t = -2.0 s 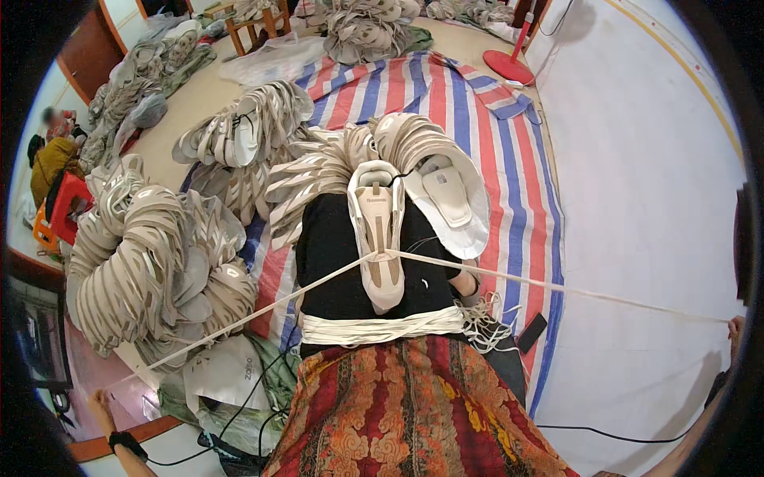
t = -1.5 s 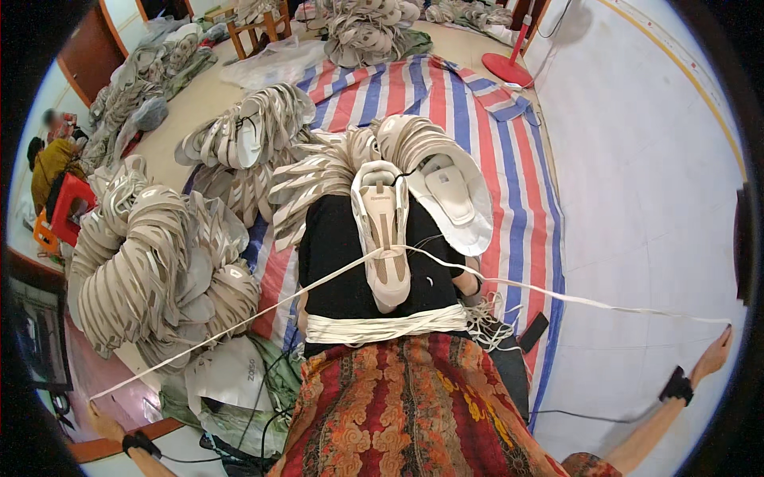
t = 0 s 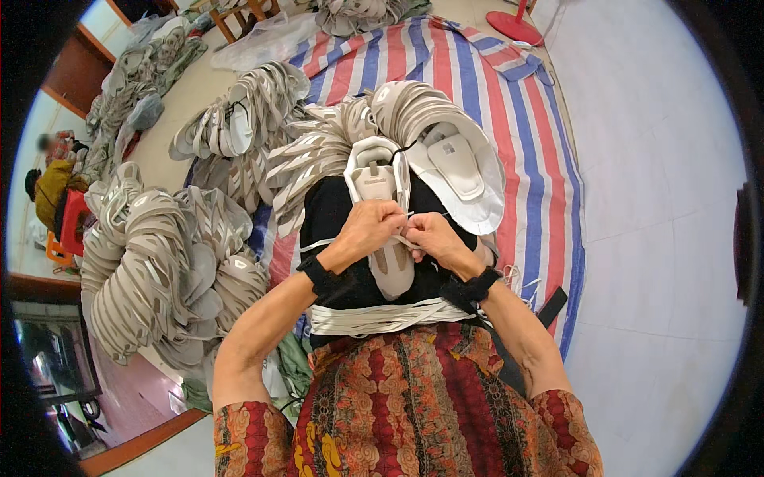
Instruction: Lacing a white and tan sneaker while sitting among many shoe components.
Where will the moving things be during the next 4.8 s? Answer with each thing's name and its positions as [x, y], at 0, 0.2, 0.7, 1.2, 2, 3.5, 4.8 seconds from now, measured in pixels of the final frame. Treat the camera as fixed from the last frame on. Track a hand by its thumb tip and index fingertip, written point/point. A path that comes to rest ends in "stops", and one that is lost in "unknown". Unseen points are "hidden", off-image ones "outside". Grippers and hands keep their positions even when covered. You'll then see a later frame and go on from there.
white shoelace: [396, 240] [395, 236] [380, 244] [380, 240] [380, 234] [394, 232] [377, 212]
left hand: [401, 218]/[397, 227] [385, 211]/[387, 214] [373, 243]/[372, 244] [376, 239]/[375, 238] [377, 249]/[373, 224] [395, 229]/[397, 223] [353, 143]/[345, 128]
right hand: [405, 235]/[405, 243] [413, 231]/[415, 232] [387, 228]/[384, 223] [386, 240]/[383, 236] [388, 232]/[387, 229] [411, 240]/[411, 210] [376, 152]/[368, 157]

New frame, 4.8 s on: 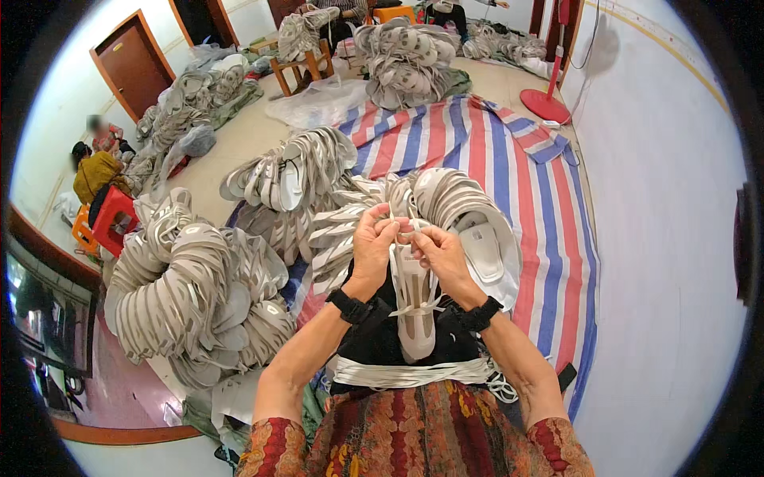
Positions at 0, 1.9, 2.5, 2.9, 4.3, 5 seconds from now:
white shoelace: [409, 286] [416, 310] [414, 309] [417, 304] [419, 301] [413, 315]
left hand: [396, 225]/[391, 210] [416, 353]/[424, 340] [392, 308]/[391, 302] [401, 305]/[395, 305] [399, 323]/[402, 318] [416, 356]/[426, 345]
right hand: [414, 235]/[407, 239] [698, 125]/[703, 144] [538, 319]/[540, 324] [536, 328]/[537, 327] [539, 335]/[537, 319] [564, 317]/[563, 289]

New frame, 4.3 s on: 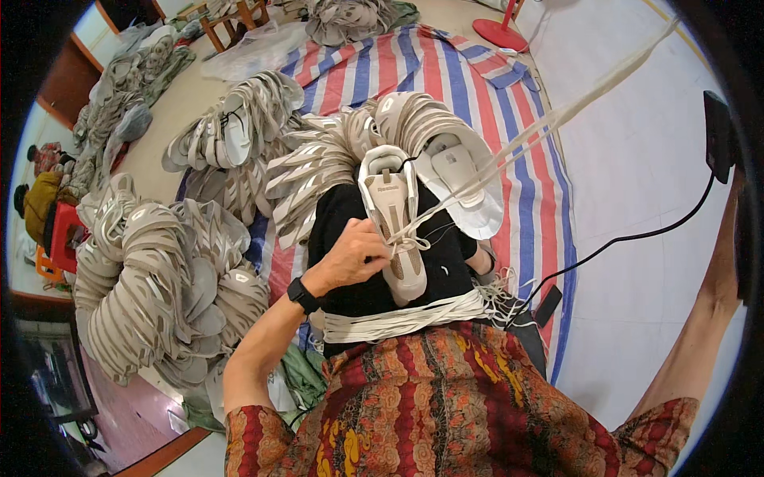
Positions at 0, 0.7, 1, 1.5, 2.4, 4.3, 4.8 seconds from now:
white shoelace: [405, 236] [408, 254] [409, 273] [399, 230] [390, 243] [389, 227] [393, 236]
left hand: [384, 265]/[386, 258] [409, 298]/[418, 284] [402, 275]/[412, 261] [282, 185]/[291, 209] [372, 178]/[372, 149] [125, 421]/[123, 419] [288, 229]/[284, 215]
right hand: [553, 260]/[549, 243] [585, 240]/[581, 209] [679, 133]/[665, 69] unknown

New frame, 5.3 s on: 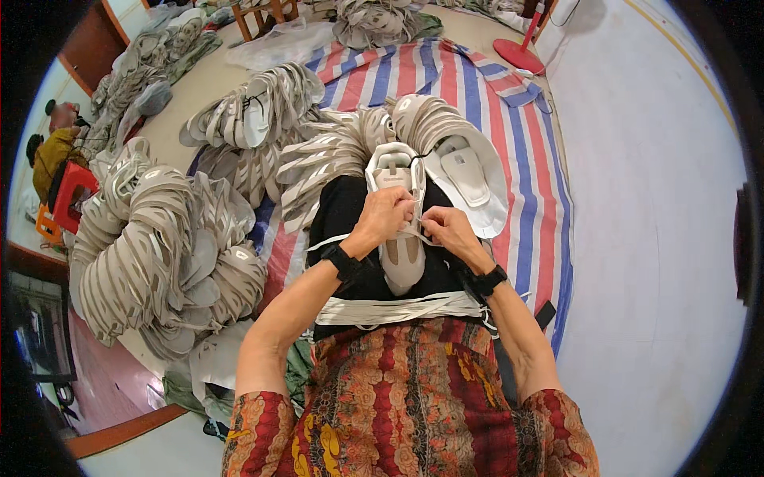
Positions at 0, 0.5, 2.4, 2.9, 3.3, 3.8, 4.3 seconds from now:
left hand: [411, 202]/[411, 207] [379, 197]/[384, 199] [385, 240]/[385, 235] [370, 262]/[366, 251] [377, 244]/[372, 233] [394, 196]/[396, 187] [412, 221]/[413, 214]
right hand: [426, 221]/[425, 226] [424, 212]/[427, 206] [564, 119]/[565, 121] [449, 185]/[453, 184] [438, 218]/[429, 203] [442, 206]/[437, 198] [431, 222]/[421, 195]

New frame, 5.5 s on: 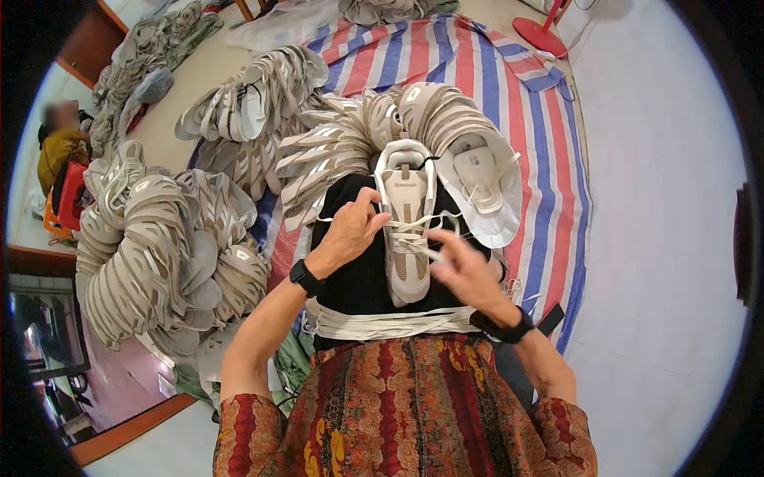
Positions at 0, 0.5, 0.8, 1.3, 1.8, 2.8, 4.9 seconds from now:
left hand: [382, 214]/[376, 202] [309, 181]/[305, 182] [182, 211]/[185, 217] [388, 226]/[378, 223] [330, 218]/[327, 225] [224, 291]/[225, 290] [435, 210]/[437, 213]
right hand: [434, 268]/[431, 237] [489, 212]/[485, 200] [426, 246]/[422, 233] [433, 241]/[432, 224] [421, 230]/[427, 224] [625, 200]/[630, 207] [439, 220]/[441, 218]

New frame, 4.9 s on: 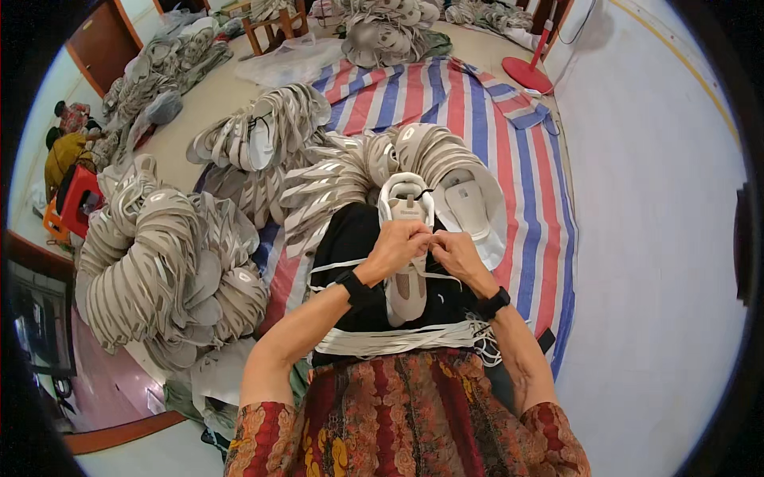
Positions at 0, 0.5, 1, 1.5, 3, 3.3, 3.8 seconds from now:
white shoelace: [411, 265] [397, 261] [397, 258] [397, 263] [400, 259] [411, 248] [422, 256]
left hand: [427, 235]/[428, 238] [383, 249]/[384, 250] [388, 245]/[383, 245] [390, 248]/[388, 238] [380, 252]/[375, 247] [386, 239]/[398, 227] [416, 236]/[415, 229]
right hand: [430, 246]/[432, 245] [412, 244]/[408, 236] [403, 252]/[395, 242] [402, 252]/[401, 249] [417, 242]/[412, 233] [457, 212]/[458, 205] [433, 241]/[423, 225]

